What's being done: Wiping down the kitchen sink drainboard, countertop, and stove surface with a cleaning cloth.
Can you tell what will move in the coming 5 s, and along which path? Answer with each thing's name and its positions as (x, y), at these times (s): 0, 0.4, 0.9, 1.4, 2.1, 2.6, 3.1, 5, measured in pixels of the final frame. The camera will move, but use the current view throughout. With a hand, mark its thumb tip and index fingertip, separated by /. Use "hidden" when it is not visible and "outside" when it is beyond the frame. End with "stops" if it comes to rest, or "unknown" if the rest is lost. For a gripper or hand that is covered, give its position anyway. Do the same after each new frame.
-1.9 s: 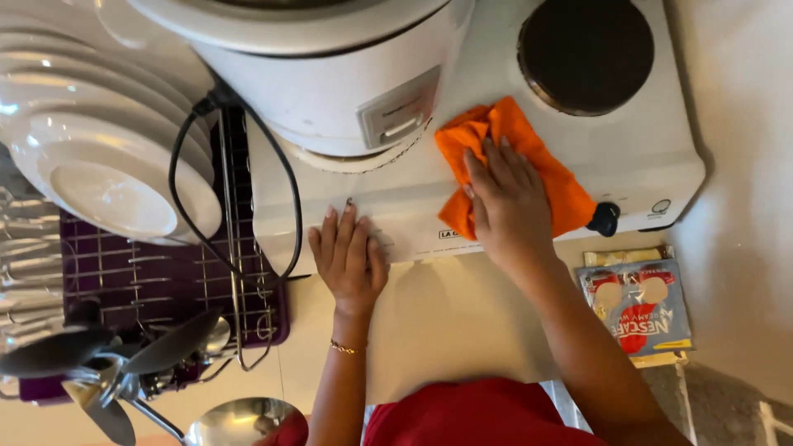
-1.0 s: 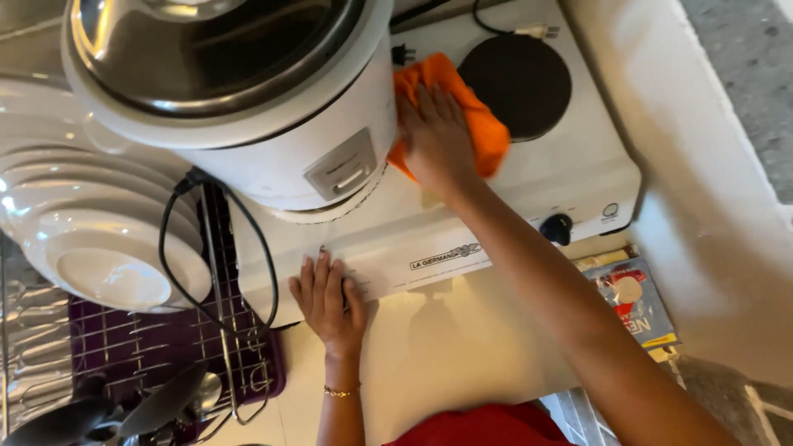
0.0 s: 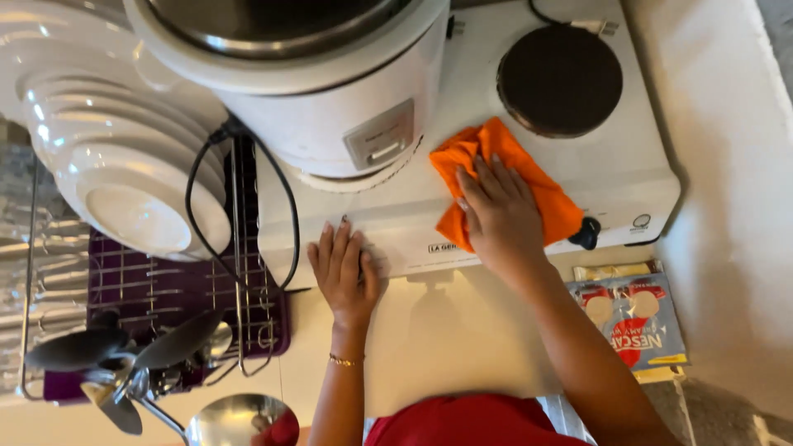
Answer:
orange cleaning cloth: (506, 183) (494, 95) (584, 185) (574, 187) (485, 116) (498, 158) (488, 97) (485, 225)
left hand: (368, 253)/(360, 234) (362, 254)/(360, 235) (362, 256)/(361, 237) (368, 253)/(360, 235) (365, 253)/(356, 233) (368, 252)/(360, 233) (362, 256)/(359, 237) (373, 307)/(355, 279)
right hand: (460, 198)/(457, 169) (438, 102)/(441, 68) (566, 193)/(558, 166) (517, 188)/(525, 177) (431, 128)/(436, 106) (453, 168)/(451, 138) (448, 105)/(444, 64) (474, 230)/(487, 205)

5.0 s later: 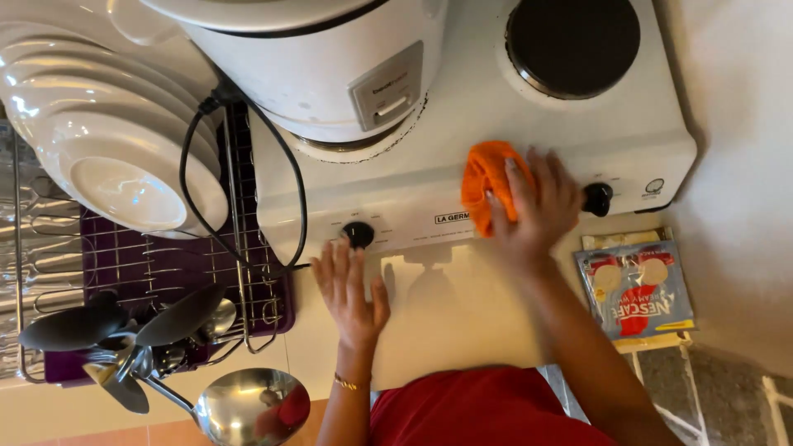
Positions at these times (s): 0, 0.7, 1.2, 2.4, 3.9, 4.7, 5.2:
orange cleaning cloth: (498, 186) (506, 188) (319, 203) (539, 276) (442, 303) (434, 323) (411, 330)
stack of Nescafe sachets: (636, 289) (636, 289) (636, 289) (641, 309) (636, 298) stops
left hand: (380, 277)/(360, 249) (378, 261)/(344, 231) (375, 318)/(344, 283) (376, 320)/(380, 305) (398, 350)/(402, 325) (393, 357)/(395, 332) (375, 388)/(378, 365)
right hand: (486, 192)/(499, 165) (470, 203)/(504, 168) (283, 228)/(256, 199) (488, 280)/(482, 254) (526, 278)/(544, 245) (394, 360)/(387, 330) (390, 355)/(370, 323)

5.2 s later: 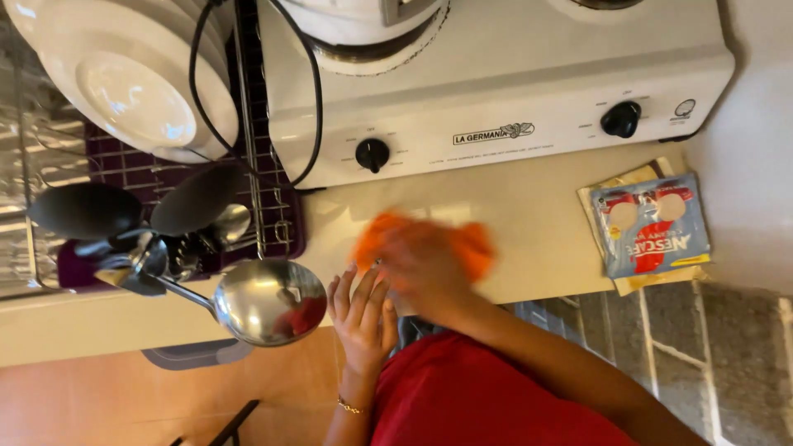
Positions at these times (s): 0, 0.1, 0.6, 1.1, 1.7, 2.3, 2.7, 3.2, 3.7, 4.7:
orange cleaning cloth: (424, 248) (393, 258) (426, 260) (300, 321) (112, 344) (55, 324) outside outside outside outside
left hand: (387, 301)/(389, 282) (392, 308)/(392, 288) (362, 366)/(350, 352) (353, 436)/(336, 445) (211, 411)/(195, 413) (231, 420)/(231, 419) (124, 373)/(125, 367) (72, 367)/(82, 363) (15, 385)/(30, 379) outside
right hand: (400, 281)/(380, 249) (375, 308)/(348, 277) (417, 290)/(391, 265) (313, 335)/(284, 314) (153, 356)/(120, 341) (103, 342)/(78, 318) outside (9, 337)/outside outside outside

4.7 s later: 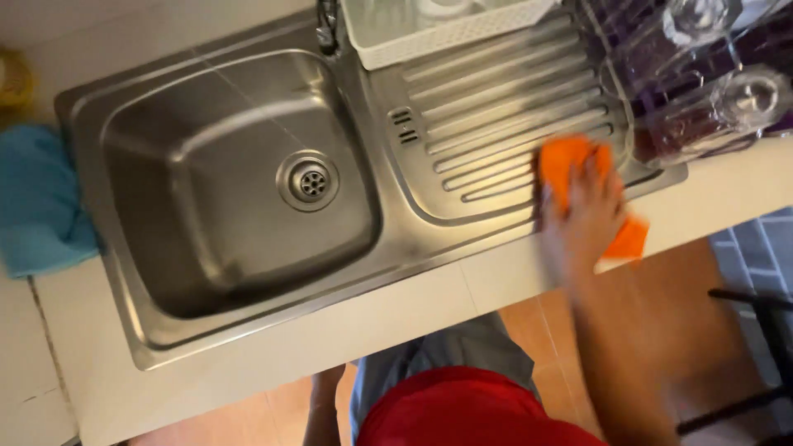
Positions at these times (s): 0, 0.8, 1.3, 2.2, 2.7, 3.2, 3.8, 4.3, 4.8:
orange cleaning cloth: (589, 192) (636, 208) (321, 309) (92, 296) (129, 382) (125, 372) (102, 296) (389, 315) (483, 250)
left hand: (385, 427)/(386, 429) (393, 375)/(391, 387) (308, 407)/(304, 368) (113, 291)/(101, 263) (159, 369)/(130, 352) (158, 358)/(129, 340) (128, 293)/(107, 265) (428, 346)/(413, 304) (260, 362)/(251, 353)
right hand: (540, 191)/(561, 167) (595, 210)/(611, 182) (305, 337)/(298, 297) (381, 314)/(373, 300) (388, 318)/(392, 295) (392, 311)/(399, 290) (395, 324)/(401, 297) (472, 320)/(476, 294) (460, 290)/(448, 263)

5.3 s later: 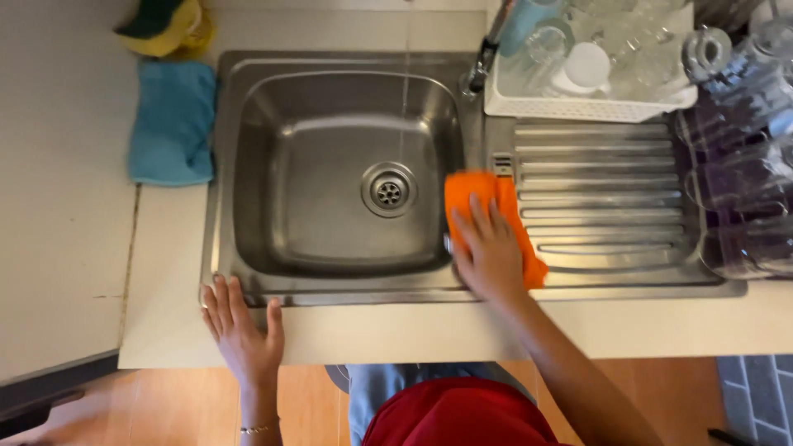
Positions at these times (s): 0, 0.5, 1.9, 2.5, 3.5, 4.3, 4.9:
orange cleaning cloth: (491, 225) (482, 164) (213, 137) (420, 48) (235, 233) (234, 286) (508, 310)
left hand: (273, 300)/(230, 277) (268, 297)/(247, 283) (166, 158)/(164, 135) (164, 153)/(167, 132) (169, 159)/(168, 138) (192, 332)/(189, 311) (195, 330)/(196, 307)
right hand: (454, 236)/(456, 204) (449, 180)/(449, 158) (210, 176)/(191, 144) (396, 37)/(407, 41) (224, 269)/(200, 242) (196, 332)/(181, 311) (466, 305)/(472, 283)

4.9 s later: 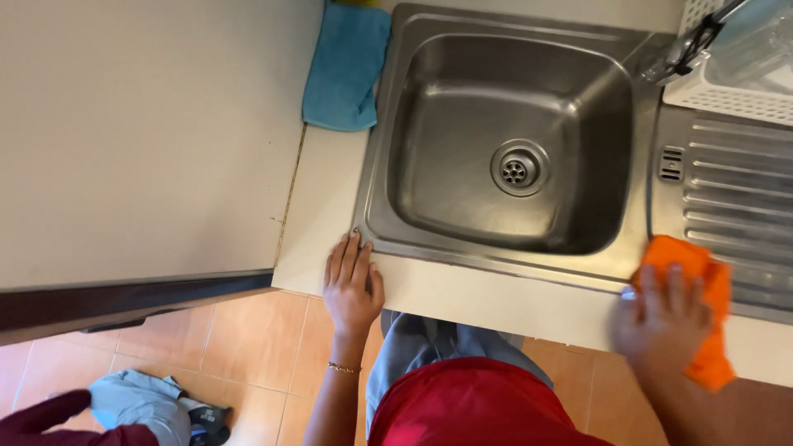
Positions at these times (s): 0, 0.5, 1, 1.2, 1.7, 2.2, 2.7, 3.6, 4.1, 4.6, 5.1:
orange cleaning cloth: (688, 304) (396, 242) (743, 325) (584, 281) (552, 268) (710, 248) (678, 158) outside (706, 238) (651, 280) (599, 287)
left hand: (368, 265)/(369, 244) (370, 286)/(360, 244) (377, 278)/(376, 252) (399, 293)/(402, 262) (601, 340)/(580, 273) (749, 299)/(766, 239) (654, 254)/(636, 203) (666, 244)/(638, 193) (606, 195)/(582, 176) (637, 189)/(589, 187) (687, 309)/(666, 267)
right hand: (630, 292)/(643, 270) (360, 284)/(355, 267) (674, 305)/(687, 282) (518, 292)/(519, 275) (540, 323)/(532, 296) (671, 283)/(674, 244) (634, 165)/(652, 137) (759, 169)/(785, 170) (656, 259)/(678, 223) (605, 301)/(621, 266) (588, 312)/(611, 285)

